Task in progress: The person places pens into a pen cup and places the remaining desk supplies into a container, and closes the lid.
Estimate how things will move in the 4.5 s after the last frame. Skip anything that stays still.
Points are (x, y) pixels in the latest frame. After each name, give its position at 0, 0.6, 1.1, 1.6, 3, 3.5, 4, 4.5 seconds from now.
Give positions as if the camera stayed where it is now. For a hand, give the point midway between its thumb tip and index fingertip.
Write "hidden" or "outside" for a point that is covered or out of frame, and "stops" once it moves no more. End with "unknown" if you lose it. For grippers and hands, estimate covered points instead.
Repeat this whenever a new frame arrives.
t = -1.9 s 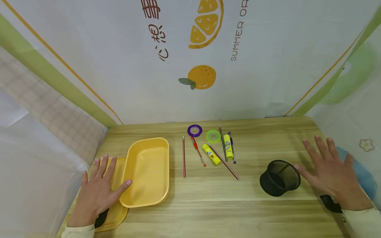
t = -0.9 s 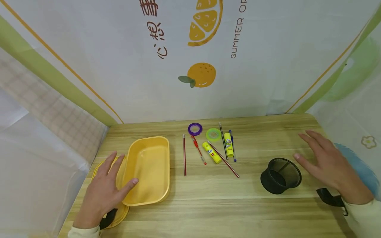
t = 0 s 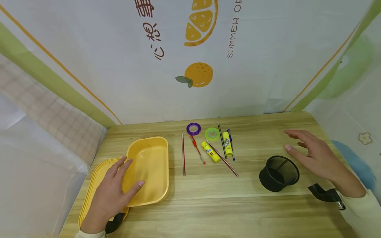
left hand: (134, 171) (159, 166) (170, 167) (178, 167) (186, 164) stops
right hand: (282, 140) (276, 150) (273, 157) (270, 163) (265, 171) stops

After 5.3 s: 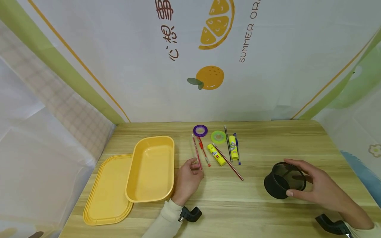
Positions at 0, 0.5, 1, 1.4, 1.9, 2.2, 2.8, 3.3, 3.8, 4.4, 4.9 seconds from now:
red pencil with white eraser: (197, 153) (201, 151) (206, 148) (217, 146) (237, 143) (249, 143) (276, 148) (278, 156) (275, 162) (277, 176) (277, 176)
left hand: (197, 166) (203, 166) (208, 163) (218, 160) (237, 156) (251, 155) (276, 158) (277, 163) (275, 164) (274, 164) (270, 162)

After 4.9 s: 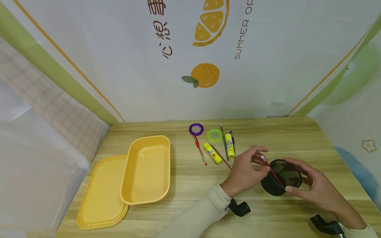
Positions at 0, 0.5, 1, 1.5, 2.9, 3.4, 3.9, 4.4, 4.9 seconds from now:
left hand: (267, 160) (251, 153) (227, 142) (214, 140) (196, 142) (195, 142) (190, 140) stops

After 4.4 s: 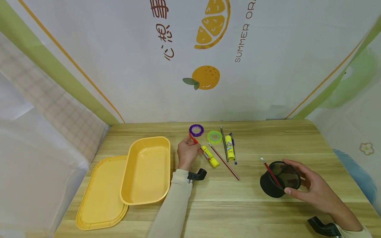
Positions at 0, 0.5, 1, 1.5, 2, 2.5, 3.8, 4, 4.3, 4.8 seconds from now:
red pen: (199, 146) (200, 146) (202, 146) (210, 145) (217, 143) (230, 148) (269, 169) (270, 170) stops
left hand: (193, 141) (193, 140) (195, 138) (203, 136) (212, 134) (225, 137) (266, 164) stops

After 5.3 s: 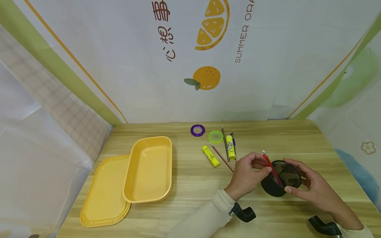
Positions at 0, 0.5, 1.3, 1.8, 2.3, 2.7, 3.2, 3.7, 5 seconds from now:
left hand: (268, 165) (267, 165) (255, 158) (242, 155) (236, 167) (234, 168) (237, 172) (237, 174) (233, 171)

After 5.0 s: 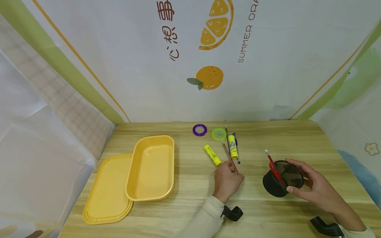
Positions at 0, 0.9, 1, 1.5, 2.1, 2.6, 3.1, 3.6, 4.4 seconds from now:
red pencil with white eraser: (230, 157) (232, 146) (232, 144) (232, 136) (244, 132) (256, 131) (267, 129) (269, 130) (277, 143)
left hand: (235, 171) (236, 161) (235, 159) (237, 153) (247, 147) (255, 143) (264, 141) (269, 140) (275, 154)

